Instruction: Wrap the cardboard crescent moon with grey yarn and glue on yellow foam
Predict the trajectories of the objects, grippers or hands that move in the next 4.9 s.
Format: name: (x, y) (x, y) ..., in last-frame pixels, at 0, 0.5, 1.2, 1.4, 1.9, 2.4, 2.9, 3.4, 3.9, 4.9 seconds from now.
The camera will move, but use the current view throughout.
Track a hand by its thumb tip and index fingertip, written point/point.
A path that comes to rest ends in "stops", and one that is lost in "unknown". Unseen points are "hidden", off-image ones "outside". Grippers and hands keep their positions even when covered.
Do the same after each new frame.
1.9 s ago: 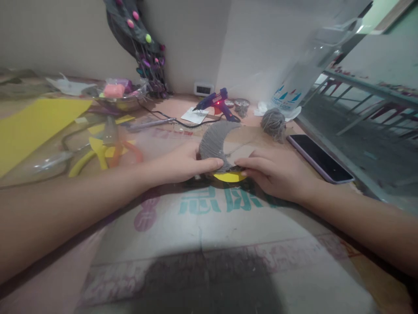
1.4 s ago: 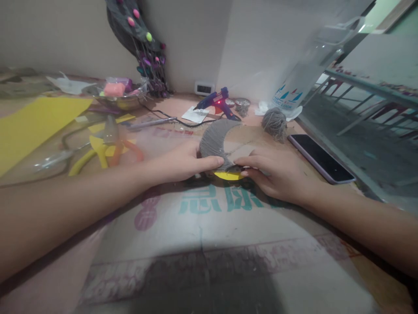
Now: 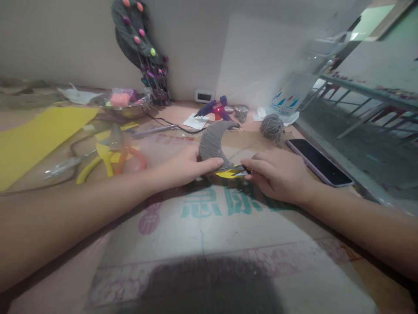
small thread snips with black blades: (241, 171) (239, 191) (237, 169) (237, 169) (236, 170) (236, 179) (244, 199) (244, 193) (237, 195) (242, 195)
right hand: (245, 173)/(240, 166) (242, 189)/(239, 180) (241, 171)/(235, 164) (241, 171)/(236, 163) (241, 170)/(236, 166) (241, 179)/(236, 173) (242, 185)/(234, 183) (248, 172)/(235, 173) (236, 175)/(228, 176) (238, 173)/(228, 171)

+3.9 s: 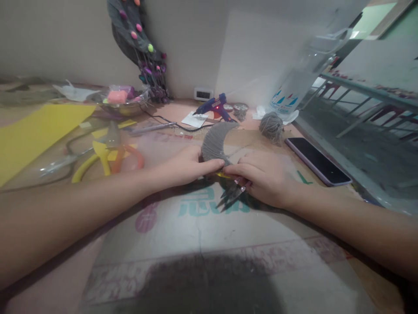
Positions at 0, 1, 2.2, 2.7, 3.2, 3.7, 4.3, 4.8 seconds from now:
yellow crescent moon wrapped in grey yarn: (213, 147) (211, 145) (208, 143) (208, 142) (209, 143) (209, 142) (206, 136) (209, 138)
small thread snips with black blades: (235, 193) (240, 193) (245, 164) (237, 164) (237, 163) (236, 173) (248, 153) (261, 160)
left hand: (225, 163)/(219, 172) (225, 162)/(219, 169) (222, 158)/(213, 169) stops
right hand: (234, 173)/(226, 174) (236, 171)/(226, 169) (242, 173)/(239, 154) (241, 165)/(237, 160) (241, 165)/(238, 159) (241, 174)/(235, 167) (250, 157)/(245, 151) (240, 160)/(244, 170)

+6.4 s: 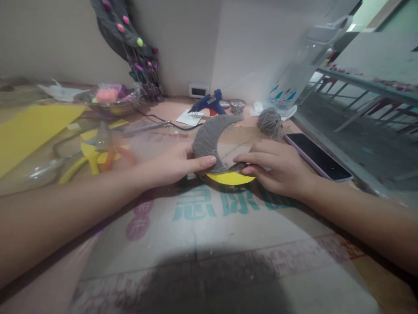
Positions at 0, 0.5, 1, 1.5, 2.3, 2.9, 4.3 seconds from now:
left hand: (219, 161)/(219, 165) (220, 161)/(220, 166) (219, 161)/(225, 156) stops

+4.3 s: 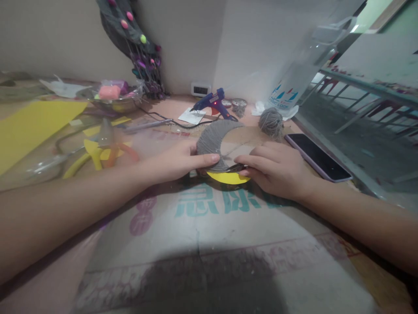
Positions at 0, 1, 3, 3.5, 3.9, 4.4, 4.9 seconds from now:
small thread snips with black blades: (237, 167) (237, 169) (239, 166) (238, 165) (234, 165) (233, 165) (248, 157)
left hand: (222, 159)/(228, 156) (221, 161)/(227, 161) (224, 157)/(225, 160) (224, 155)/(220, 163) (224, 156)/(219, 165) (224, 157)/(219, 166) (224, 154)/(222, 161)
right hand: (240, 170)/(237, 162) (240, 171)/(239, 164) (244, 169)/(238, 158) (240, 168)/(237, 159) (237, 168)/(235, 160) (237, 168)/(233, 163) (242, 166)/(239, 152)

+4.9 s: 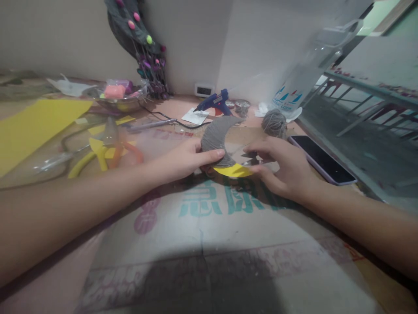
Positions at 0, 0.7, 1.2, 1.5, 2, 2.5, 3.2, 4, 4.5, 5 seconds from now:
small thread snips with black blades: (252, 159) (243, 163) (240, 164) (240, 164) (240, 165) (240, 166) (245, 163) (269, 156) (270, 155) (252, 175)
left hand: (228, 155)/(225, 162) (229, 156)/(224, 163) (229, 157)/(228, 162) (229, 157)/(228, 163) (229, 158)/(225, 165) (228, 157)/(224, 164) (229, 157)/(226, 165) (228, 167)/(228, 168) (225, 149)/(216, 167) (226, 154)/(215, 169)
right hand: (246, 167)/(243, 153) (248, 166)/(239, 157) (245, 164)/(237, 159) (244, 165)/(238, 158) (245, 165)/(239, 162) (245, 167)/(239, 160) (247, 165)/(239, 158) (247, 151)/(256, 162) (249, 150)/(256, 161) (253, 180)/(240, 162)

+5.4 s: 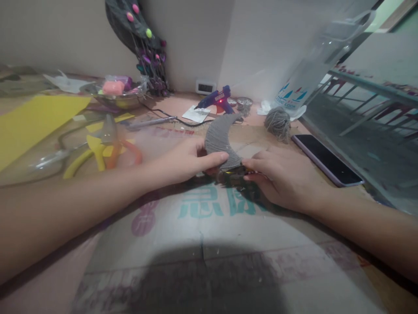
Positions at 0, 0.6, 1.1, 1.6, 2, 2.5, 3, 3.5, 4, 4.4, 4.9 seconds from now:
small thread snips with black blades: (239, 174) (240, 168) (239, 168) (240, 168) (239, 168) (237, 168) (241, 169) (236, 169) (237, 170) (249, 163) (264, 162)
right hand: (248, 170)/(241, 170) (247, 168)/(242, 167) (247, 168)/(241, 166) (248, 168)/(243, 167) (248, 168)/(243, 167) (251, 168)/(242, 167) (249, 169)/(242, 165) (249, 168)/(241, 167) (252, 169)/(241, 168) (252, 169)/(246, 160) (247, 162)/(253, 169)

